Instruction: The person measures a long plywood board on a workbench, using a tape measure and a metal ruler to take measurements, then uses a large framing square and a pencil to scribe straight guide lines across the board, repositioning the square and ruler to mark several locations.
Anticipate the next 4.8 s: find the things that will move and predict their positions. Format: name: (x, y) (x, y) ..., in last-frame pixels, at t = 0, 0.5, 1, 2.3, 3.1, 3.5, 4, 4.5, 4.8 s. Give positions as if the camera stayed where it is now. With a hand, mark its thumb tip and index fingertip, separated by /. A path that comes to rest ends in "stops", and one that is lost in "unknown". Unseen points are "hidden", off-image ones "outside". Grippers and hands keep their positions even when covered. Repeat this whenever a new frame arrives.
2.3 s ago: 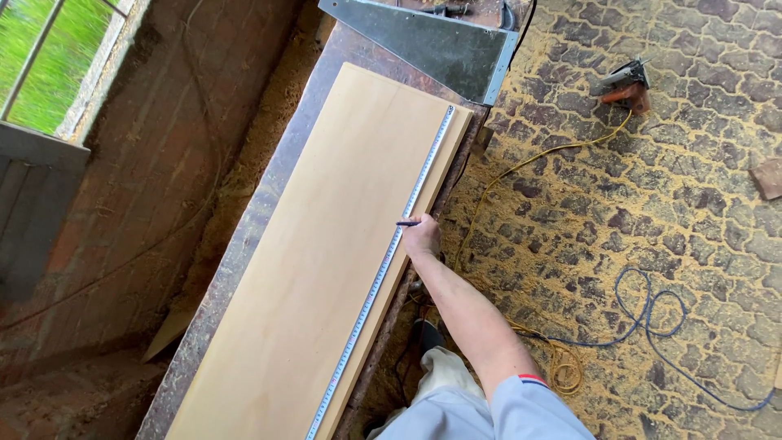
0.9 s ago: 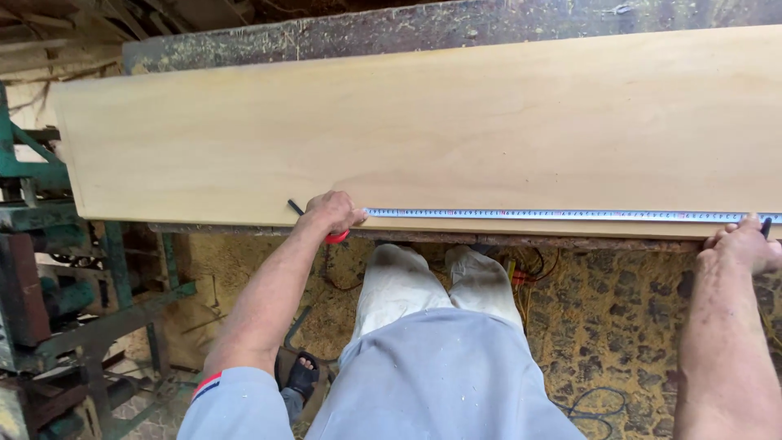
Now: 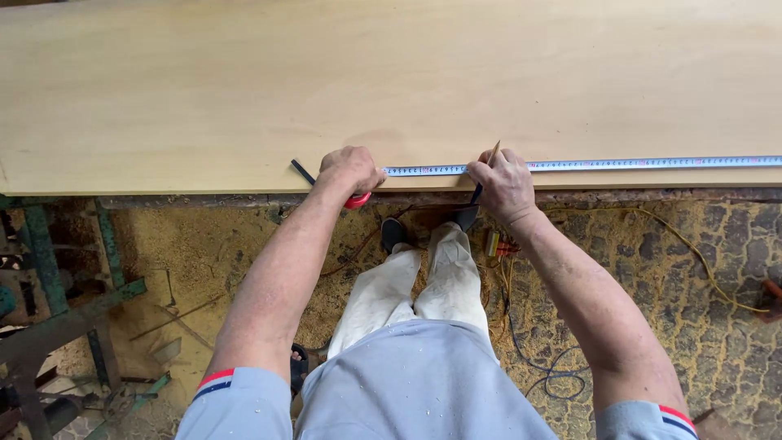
red tape measure: (358, 198) (355, 196) (358, 195) (304, 200) stops
dark blue pencil: (484, 177) (487, 170) (484, 171) (486, 170) (460, 249) (512, 272) (525, 267) (527, 279) (541, 262)
left hand: (387, 175)/(358, 177) (386, 177)/(357, 178) (386, 177)/(358, 180) (334, 177)/(307, 187) (333, 175)/(308, 190) (335, 177)/(313, 190) (335, 177)/(314, 188) (332, 180)/(311, 194) (331, 183)/(312, 196)
right hand: (479, 170)/(474, 172) (472, 170)/(474, 165) (479, 176)/(476, 171) (476, 178)/(475, 169) (441, 238)/(436, 227) (481, 258)/(470, 266) (502, 250)/(494, 251) (502, 263)/(489, 279) (515, 261)/(513, 260)

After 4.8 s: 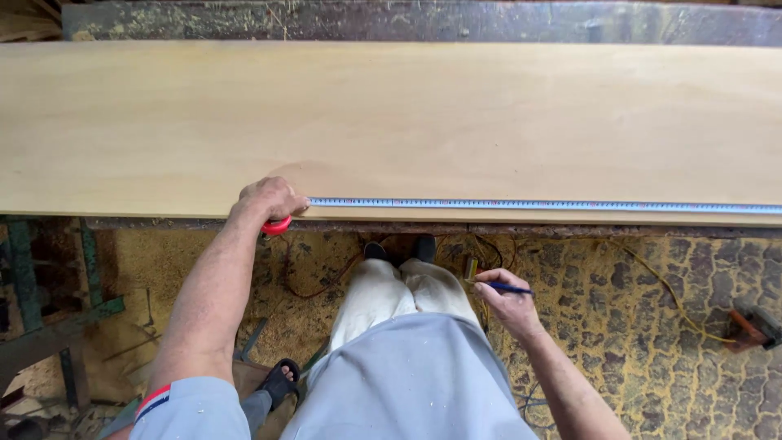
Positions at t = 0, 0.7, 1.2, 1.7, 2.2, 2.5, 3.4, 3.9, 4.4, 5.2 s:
dark blue pencil: (502, 287) (524, 225) (450, 249) (483, 201) (449, 197) (451, 196) (460, 192) (493, 194) (487, 195) (472, 195)
right hand: (478, 286)/(477, 284) (498, 220)/(496, 217) (428, 248)/(429, 246) (461, 199)/(460, 196) (429, 198)/(428, 195) (430, 197)/(430, 193) (439, 192)/(437, 190) (472, 192)/(470, 190) (466, 193)/(464, 192) (452, 195)/(451, 195)

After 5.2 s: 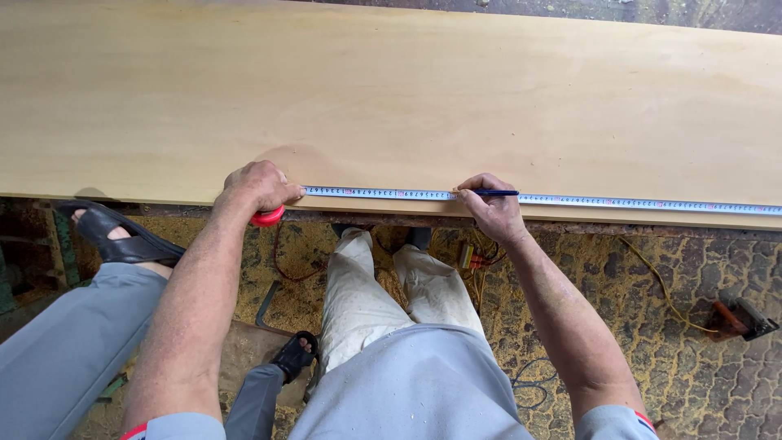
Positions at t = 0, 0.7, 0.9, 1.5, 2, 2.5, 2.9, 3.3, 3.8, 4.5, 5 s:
dark blue pencil: (486, 192) (483, 196) (469, 197) (462, 194) (460, 193) (453, 197) (445, 194) (443, 192) (442, 191) (442, 193) (474, 190)
right hand: (464, 192)/(462, 191) (458, 195)/(457, 193) (445, 198)/(446, 194) (436, 195)/(439, 191) (435, 194)/(438, 192) (429, 196)/(433, 193) (421, 192)/(423, 188) (420, 191)/(422, 188) (420, 190)/(422, 187) (419, 191)/(421, 188) (450, 186)/(447, 182)

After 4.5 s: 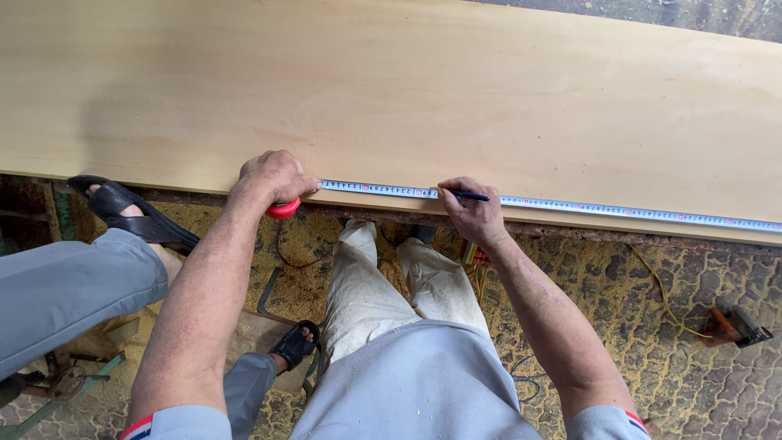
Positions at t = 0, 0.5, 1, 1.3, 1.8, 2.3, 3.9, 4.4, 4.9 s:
red tape measure: (283, 208) (285, 210) (286, 206) (284, 209) (284, 207) (287, 204) (318, 204) (325, 208) (326, 211)
dark blue pencil: (463, 194) (497, 194) (529, 319) (551, 328) (537, 296) (534, 314) hidden hidden (475, 226)
left hand: (322, 188)/(300, 195) (321, 188)/(299, 193) (321, 188)/(301, 197) (321, 187)/(301, 192) (324, 189)/(305, 198) (315, 186)/(315, 176) (321, 185)/(314, 178) (320, 190)/(322, 177) (325, 192)/(325, 182)
right hand: (440, 191)/(441, 188) (473, 188)/(469, 184) (518, 312)/(518, 309) (540, 321)/(541, 319) (523, 290)/(522, 286) (520, 301)/(519, 302) unknown

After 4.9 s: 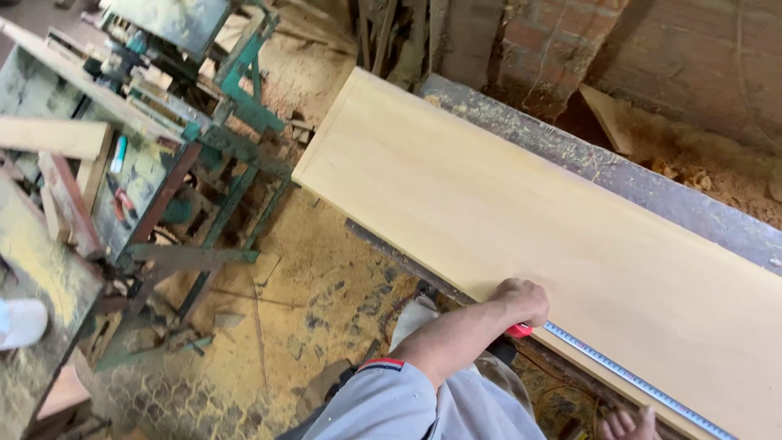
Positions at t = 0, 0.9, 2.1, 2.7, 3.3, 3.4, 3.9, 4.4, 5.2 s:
red tape measure: (520, 329) (529, 338) (409, 317) (367, 308) (421, 351) (459, 358) (563, 359) (567, 364) (584, 359)
dark blue pencil: (648, 416) hidden (470, 379) outside outside outside (652, 399) (644, 396) (663, 421)
left hand: (531, 315)/(527, 305) (542, 329)/(527, 313) (415, 323)/(397, 322) (396, 302)/(385, 307) (450, 336)/(429, 345) (487, 349)/(465, 353) (603, 356)/(579, 353) (604, 360)/(579, 355) (596, 365)/(569, 363)
right hand: (653, 409)/(637, 416) (657, 387)/(649, 385) (463, 356)/(459, 350) outside outside/(629, 436) (625, 425)/(631, 416) (648, 380)/(651, 377) (643, 374)/(642, 376) (676, 404)/(683, 400)

